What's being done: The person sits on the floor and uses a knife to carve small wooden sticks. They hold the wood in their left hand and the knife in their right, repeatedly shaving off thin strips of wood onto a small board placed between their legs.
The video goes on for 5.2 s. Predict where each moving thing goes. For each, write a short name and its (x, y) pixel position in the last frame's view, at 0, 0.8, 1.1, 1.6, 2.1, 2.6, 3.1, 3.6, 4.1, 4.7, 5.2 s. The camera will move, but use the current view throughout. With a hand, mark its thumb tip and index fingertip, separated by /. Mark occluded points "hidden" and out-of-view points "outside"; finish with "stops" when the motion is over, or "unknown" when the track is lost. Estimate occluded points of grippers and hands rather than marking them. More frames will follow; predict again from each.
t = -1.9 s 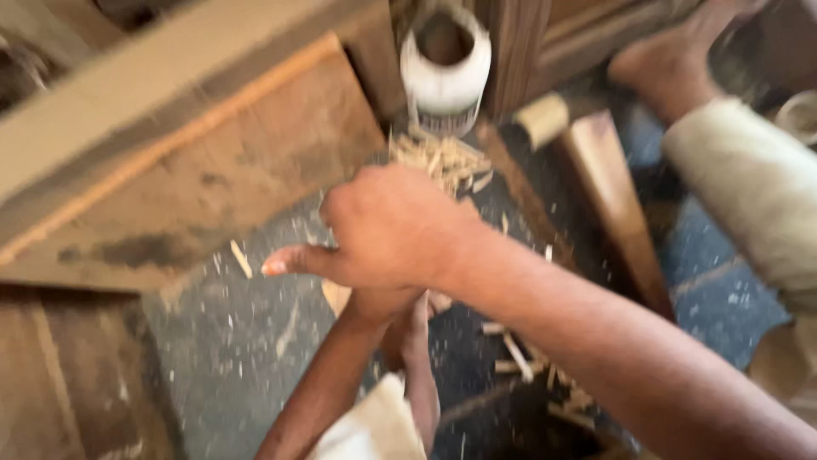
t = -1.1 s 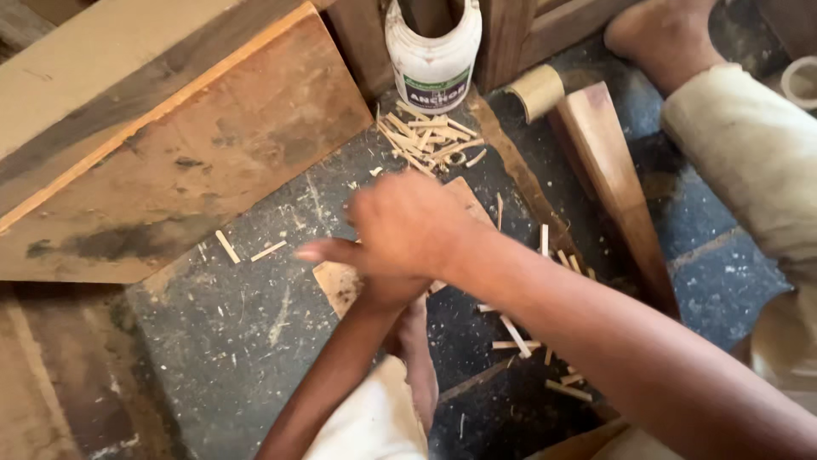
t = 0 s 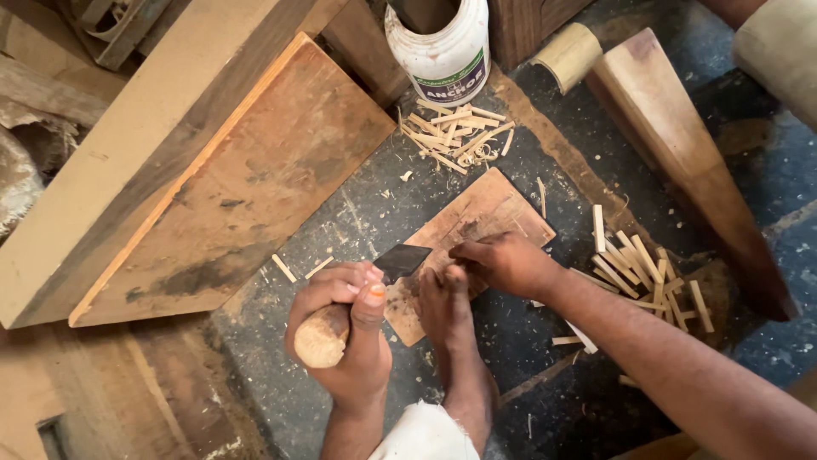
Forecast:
wooden-handled chisel knife: (357, 304) (428, 268) hidden hidden hidden (436, 270) (312, 341) (353, 308) (394, 287) hidden hidden
left hand: (375, 285)/(354, 293) (486, 250)/(465, 256) (464, 270)/(446, 270) (451, 299)/(440, 283) (452, 283)/(448, 253) (471, 264)/(445, 233) (312, 330)/(299, 333) (370, 289)/(347, 295) (426, 276)/(404, 270) (468, 269)/(442, 234) (471, 272)/(449, 239)
right hand: (468, 274)/(457, 254) (475, 156)/(467, 111) (288, 338)/(299, 270) (311, 340)/(376, 307) (310, 319)/(382, 286) (394, 230)/(386, 220) (461, 281)/(446, 254) (459, 275)/(452, 252) (481, 218)/(453, 179) (275, 316)/(248, 214) (343, 308)/(397, 261)

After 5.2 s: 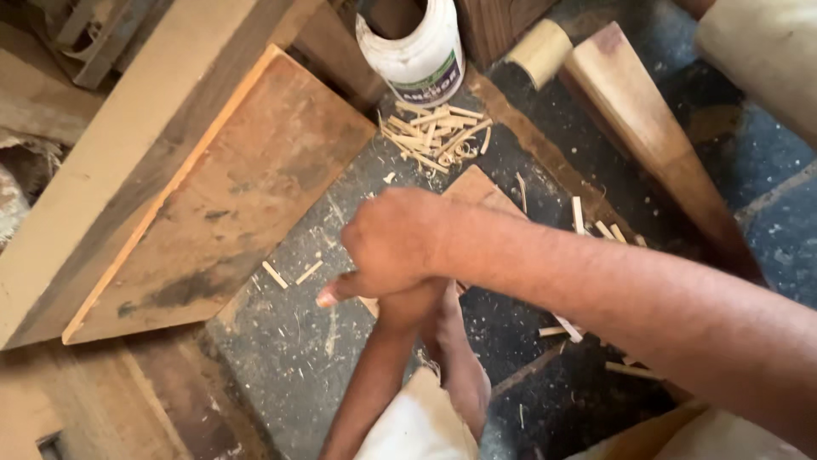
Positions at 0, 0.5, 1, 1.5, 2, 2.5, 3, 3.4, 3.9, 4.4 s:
wooden-handled chisel knife: hidden hidden hidden (244, 396) (269, 381) (320, 358) (312, 366) (257, 365) (301, 278) (297, 335)
small wooden stick: hidden hidden hidden hidden hidden hidden hidden (546, 222) (475, 234) hidden
left hand: (457, 265)/(432, 234) (461, 261)/(436, 230) (458, 259)/(432, 227) (262, 372)/(234, 389) (456, 288)/(447, 276) (456, 256)/(433, 254) (452, 269)/(443, 255) (352, 281)/(337, 266) (360, 254)/(340, 270) (362, 291)/(340, 307)
right hand: (324, 307)/(378, 258) (321, 300)/(384, 254) (339, 281)/(392, 252) (453, 262)/(439, 240) (402, 251)/(384, 201) (611, 224)/(612, 173) (613, 250)/(612, 179) (540, 235)/(526, 191) (491, 236)/(477, 224) (472, 251)/(457, 231)

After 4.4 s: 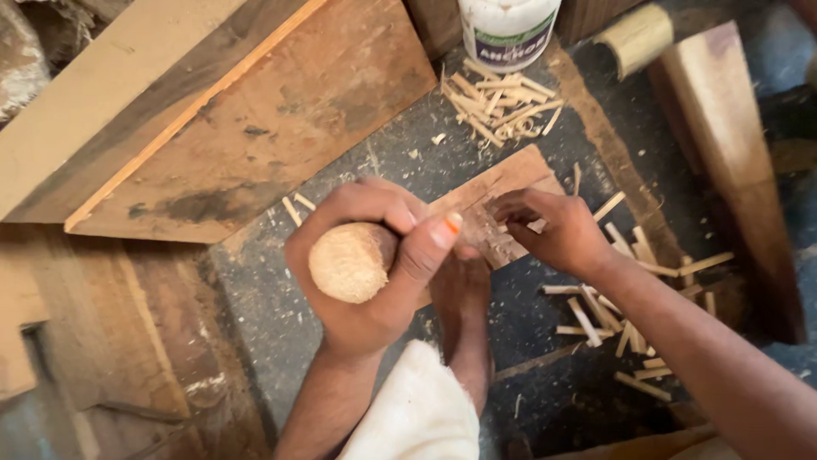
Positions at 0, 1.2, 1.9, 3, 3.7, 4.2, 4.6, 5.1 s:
wooden-handled chisel knife: (360, 258) (409, 251) (433, 241) (468, 210) (449, 225) (440, 232) hidden hidden
left hand: (444, 223)/(415, 237) (485, 226)/(455, 236) (506, 225)/(476, 231) (540, 208)/(514, 208) (541, 231)/(527, 197) (497, 227)/(471, 172) (504, 237)/(473, 180) (521, 238)/(502, 198)
right hand: (511, 227)/(502, 203) (500, 237)/(493, 218) (502, 242)/(492, 220) unknown

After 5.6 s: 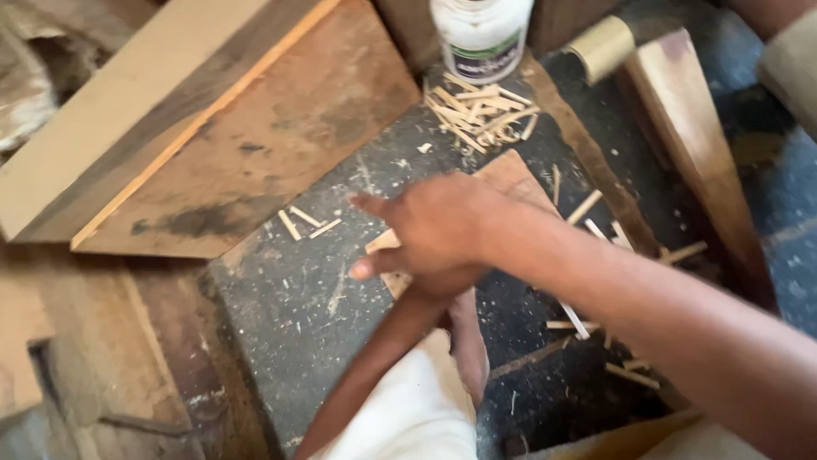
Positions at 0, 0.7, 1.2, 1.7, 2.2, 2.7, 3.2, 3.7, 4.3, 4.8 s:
wooden-handled chisel knife: hidden (370, 278) (378, 271) (407, 260) (415, 232) hidden hidden hidden (373, 270) (372, 280)
left hand: (498, 229)/(483, 217) (406, 261)/(381, 265) (415, 254)/(392, 257) (465, 243)/(446, 248) (471, 214)/(453, 223) (470, 215)/(454, 213) (468, 219)/(452, 217) (488, 237)/(473, 233) (413, 256)/(387, 261) (421, 259)/(396, 266)
right hand: (340, 277)/(319, 180) (472, 261)/(449, 234) (467, 261)/(454, 233) (488, 240)/(479, 197) (431, 103)/(441, 31) (326, 130)/(329, 46) (303, 184)/(275, 98) (350, 267)/(330, 197) (478, 273)/(472, 244) (479, 263)/(472, 219)

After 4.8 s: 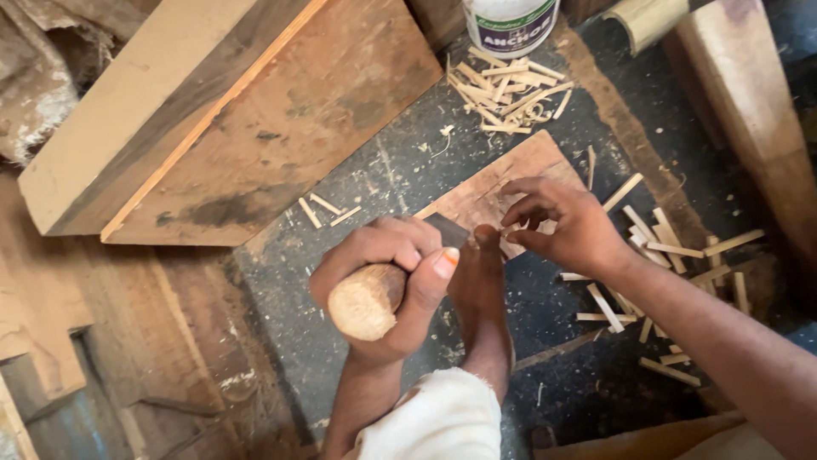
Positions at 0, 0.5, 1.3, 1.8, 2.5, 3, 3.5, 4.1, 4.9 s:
wooden-handled chisel knife: (388, 277) (392, 275) (417, 270) (440, 238) (439, 238) (433, 239) (427, 240) (404, 270) (430, 238)
small wooden stick: (507, 231) (508, 222) hidden hidden hidden hidden (629, 174) stops
left hand: (444, 253)/(415, 261) (446, 253)/(419, 262) (464, 253)/(437, 263) (495, 206)/(473, 216) (496, 203)/(477, 211) (503, 208)/(485, 210) (463, 224)/(439, 223) (433, 250)/(404, 257) (469, 225)/(441, 223)
right hand: (513, 238)/(506, 189) (509, 231)/(498, 189) (509, 232)/(487, 203) (546, 189)/(543, 139) (473, 130)/(470, 40) (366, 299)/(351, 193) (481, 140)/(465, 121) (494, 233)/(488, 207) (505, 232)/(488, 198)

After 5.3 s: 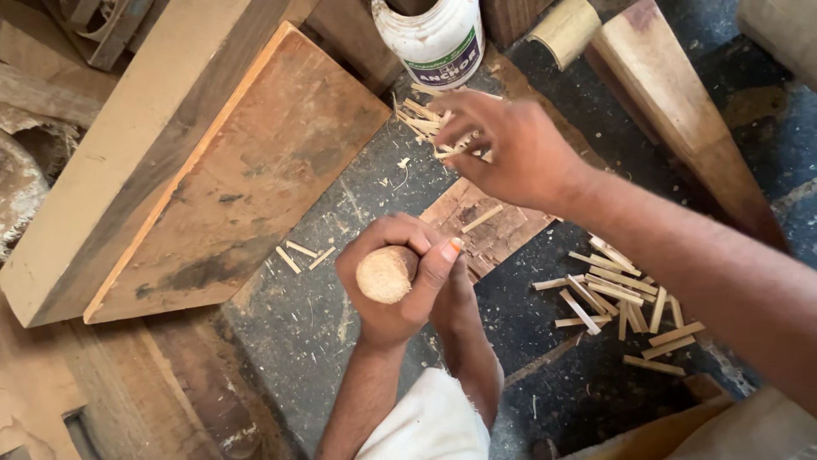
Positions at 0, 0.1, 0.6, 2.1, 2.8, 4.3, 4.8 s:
wooden-handled chisel knife: (391, 271) (392, 272) hidden (362, 307) (397, 272) hidden hidden
left hand: (445, 244)/(427, 250) (447, 246)/(430, 249) (427, 245)/(409, 242) (393, 292)/(367, 298) (445, 238)/(433, 246) (454, 243)/(434, 231) (455, 248)/(434, 229)
right hand: (443, 157)/(428, 103) (413, 152)/(389, 83) (324, 321)/(313, 264) (463, 262)/(449, 231) (331, 199)/(288, 130) (305, 313)/(345, 263) (288, 297)/(368, 255)

